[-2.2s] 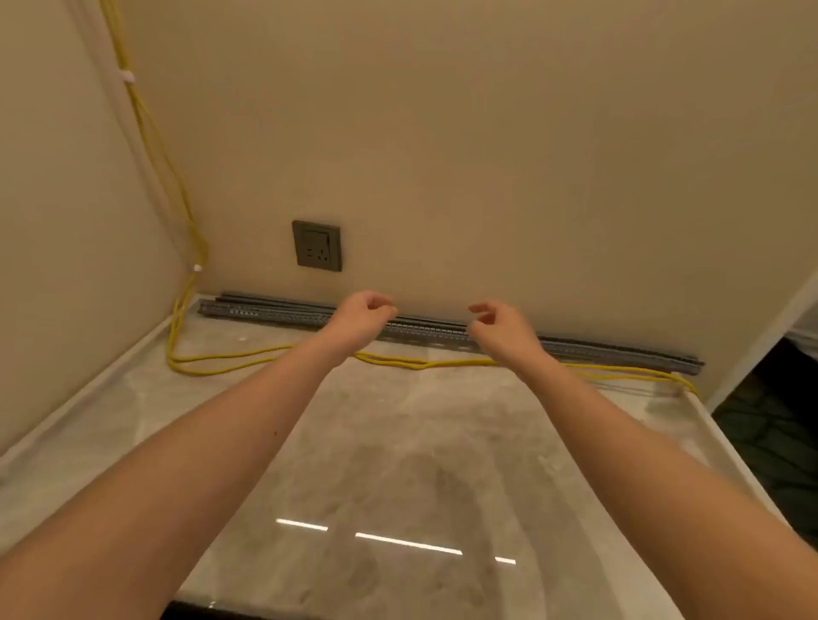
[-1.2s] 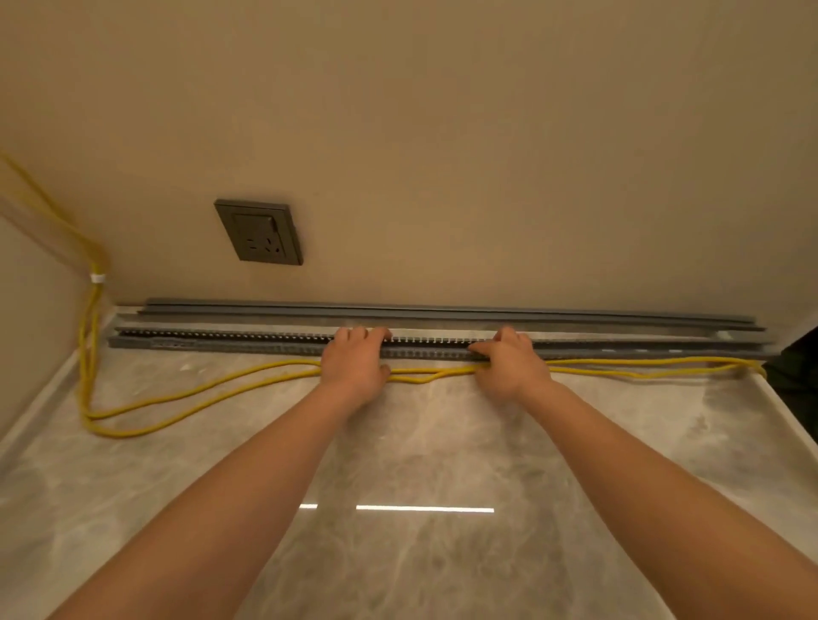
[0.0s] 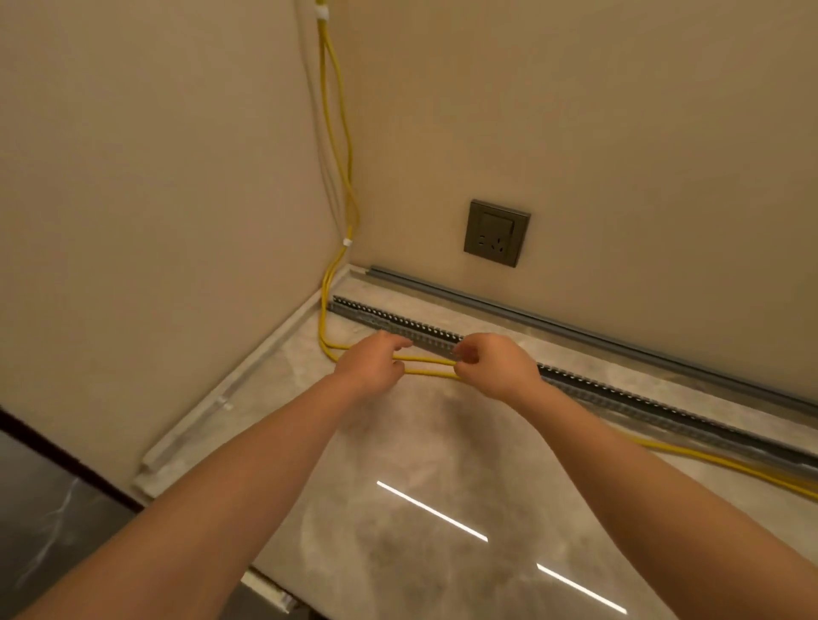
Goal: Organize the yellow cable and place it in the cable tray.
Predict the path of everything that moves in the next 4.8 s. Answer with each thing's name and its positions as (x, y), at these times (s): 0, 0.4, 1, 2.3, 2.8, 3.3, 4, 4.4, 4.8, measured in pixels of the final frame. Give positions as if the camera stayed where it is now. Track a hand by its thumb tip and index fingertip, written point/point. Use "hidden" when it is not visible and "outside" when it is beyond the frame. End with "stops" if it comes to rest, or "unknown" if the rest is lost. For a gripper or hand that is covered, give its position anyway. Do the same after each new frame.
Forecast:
yellow cable: (435, 367) (351, 356) (340, 325) (376, 313) (376, 314) (369, 313) (379, 315) (401, 320) (412, 328)
left hand: (401, 359)/(410, 338) (323, 352)/(347, 331) (332, 330)/(327, 326) (361, 299)/(358, 298) (353, 307)/(351, 307) (335, 316)/(347, 302) (366, 326)/(349, 301) (378, 318)/(356, 301) (391, 328)/(396, 315)
right hand: (458, 365)/(452, 355) (361, 367)/(367, 338) (352, 324)/(363, 328) (395, 315)/(401, 316) (402, 319)/(405, 319) (405, 314)/(404, 311) (399, 312)/(428, 319) (425, 321)/(425, 322) (431, 328)/(423, 330)

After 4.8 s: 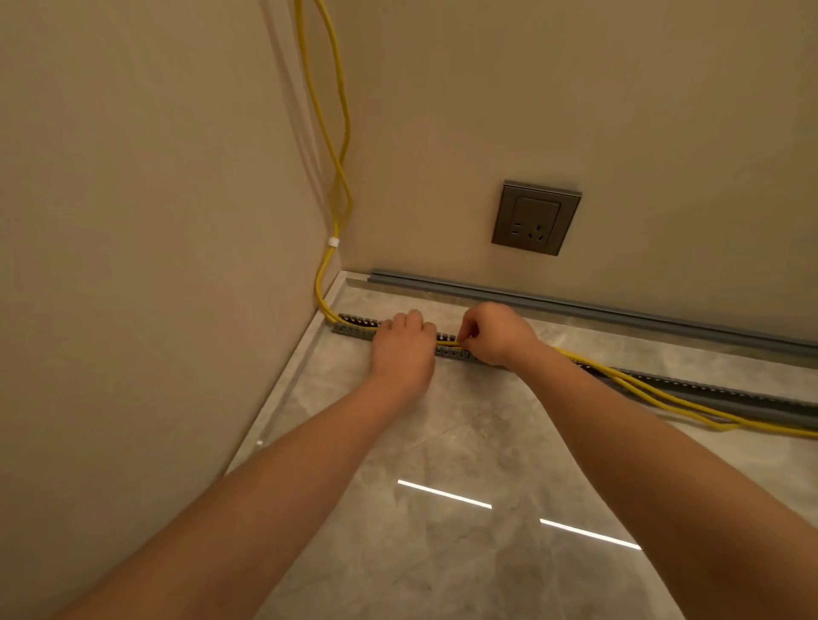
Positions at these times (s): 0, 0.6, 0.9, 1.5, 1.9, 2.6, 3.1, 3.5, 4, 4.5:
yellow cable: (447, 344) (469, 342) (482, 349) (513, 356) (528, 359) (569, 366) (587, 370) (606, 373) (640, 380) (652, 381)
left hand: (423, 349)/(424, 330) (446, 340)/(448, 338) (450, 338)/(455, 335) (463, 345)/(467, 344) (519, 365)/(517, 357) (515, 363)/(523, 356) (584, 378)/(583, 364) (575, 366)/(576, 365) (585, 370)/(584, 366) (646, 385)/(639, 378)
right hand: (468, 339)/(458, 343) (474, 341)/(467, 340) (493, 343)/(503, 346) (540, 350)/(536, 351) (543, 355)/(539, 361) (595, 363)/(594, 364) (595, 366)/(594, 368) (613, 368)/(619, 370) (658, 376)/(678, 380) (662, 376)/(670, 378)

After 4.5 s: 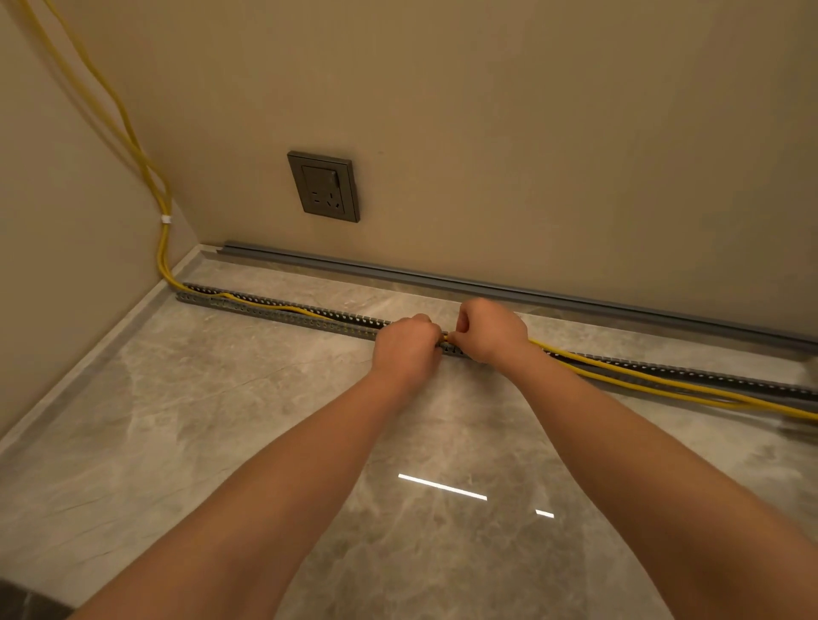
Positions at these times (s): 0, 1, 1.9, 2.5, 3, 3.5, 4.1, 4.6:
yellow cable: (445, 337) (468, 344) (494, 346) (527, 351) (554, 352) (568, 358) (583, 361) (608, 366)
left hand: (434, 339)/(436, 335) (436, 334)/(445, 333) (452, 338)/(455, 336) (511, 352)/(513, 348) (517, 353)/(521, 350) (521, 351)/(524, 348) (577, 358)/(568, 353) (569, 358)/(567, 355)
right hand: (455, 333)/(461, 334) (469, 331)/(501, 324) (518, 342)/(530, 343) (542, 351)/(533, 339) (564, 342)/(588, 353) (597, 356)/(606, 357) (592, 359)/(600, 360) (640, 361)/(641, 366)

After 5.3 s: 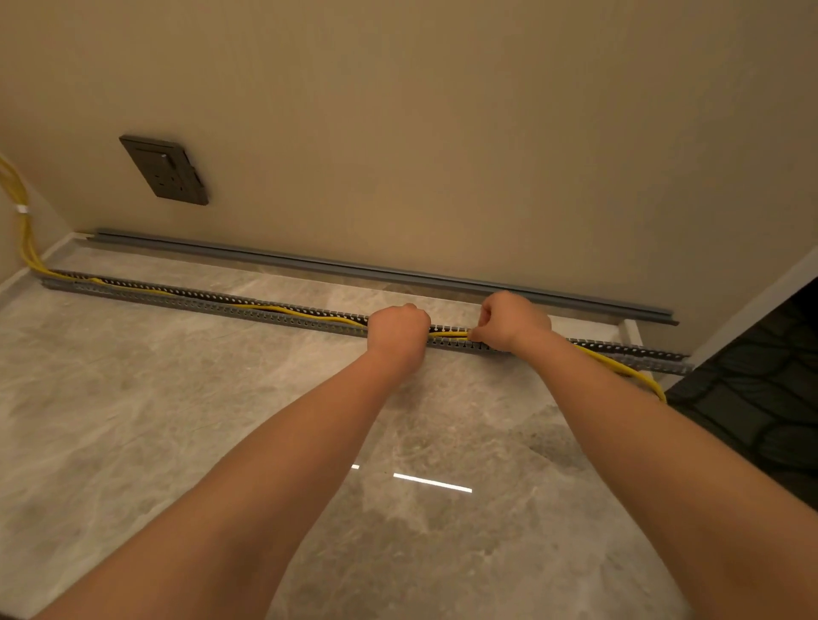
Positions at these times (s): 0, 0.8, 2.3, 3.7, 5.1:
yellow cable: (447, 335) (472, 336) (463, 338) (497, 339) (523, 344)
left hand: (406, 335)/(411, 331) (454, 335)/(456, 334) (515, 346)/(514, 346) (542, 349)/(551, 344) (598, 356)/(597, 345)
right hand: (469, 335)/(483, 334) (483, 335)/(483, 339) (539, 337)/(543, 335) (572, 338)/(581, 330) (618, 342)/(621, 345)

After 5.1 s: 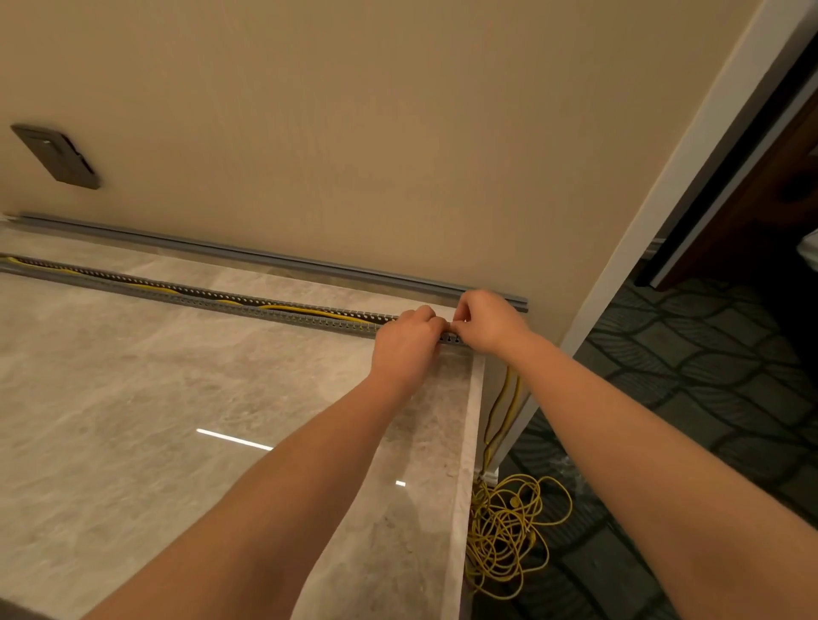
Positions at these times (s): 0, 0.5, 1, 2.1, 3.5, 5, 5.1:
yellow cable: (364, 322) (378, 326) (381, 325) (379, 327) (407, 330) (392, 321) (391, 321)
left hand: (435, 336)/(440, 326) (427, 329)/(436, 327) (426, 334)/(436, 328) (426, 334)/(438, 329) (485, 341)/(491, 336) (488, 343)/(493, 340) (489, 335)/(495, 331)
right hand: (457, 324)/(457, 326) (468, 329)/(479, 340) (486, 331)/(490, 339) (511, 334)/(492, 329) (524, 350)/(505, 353) (509, 347)/(491, 342) (512, 347)/(490, 342)

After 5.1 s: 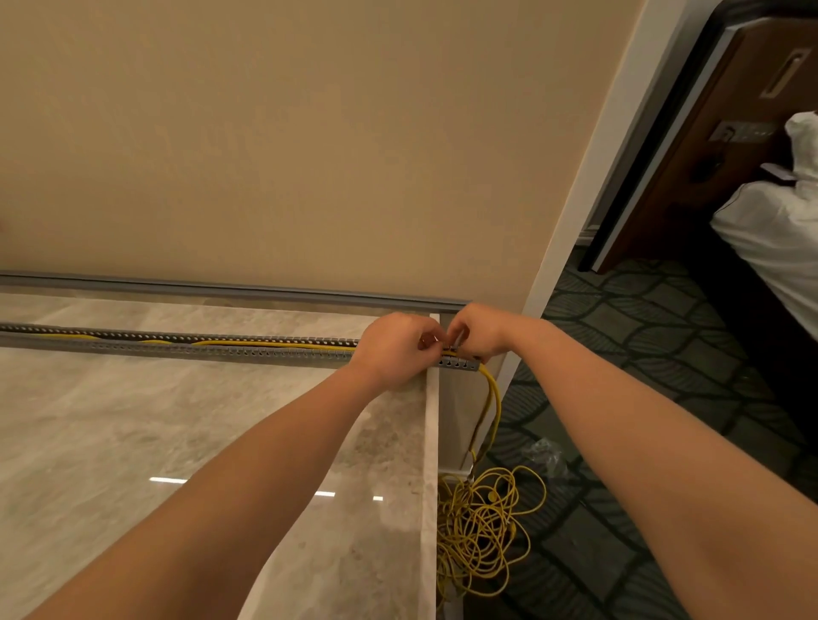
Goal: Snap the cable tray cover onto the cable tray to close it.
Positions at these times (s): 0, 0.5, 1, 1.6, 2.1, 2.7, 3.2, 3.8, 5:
long gray tray cover: (192, 289) (199, 286) (209, 295) (195, 315) (197, 336) (199, 333) (195, 339) (195, 326) (178, 344)
yellow cable: (332, 346) (302, 353) stops
left hand: (440, 343)/(446, 338) (424, 315)/(428, 300) (418, 317)/(419, 297) (436, 324)/(444, 318) (444, 344)/(451, 336) (453, 361)/(462, 343) (452, 362)/(448, 349) (433, 366)/(444, 356) (419, 366)/(446, 345)
right hand: (464, 351)/(443, 348) (463, 313)/(451, 302) (445, 311)/(441, 310) (460, 333)/(442, 335) (472, 369)/(457, 354) (471, 363)/(453, 348) (462, 371)/(462, 355) (464, 367)/(463, 358) (466, 365)/(461, 353)

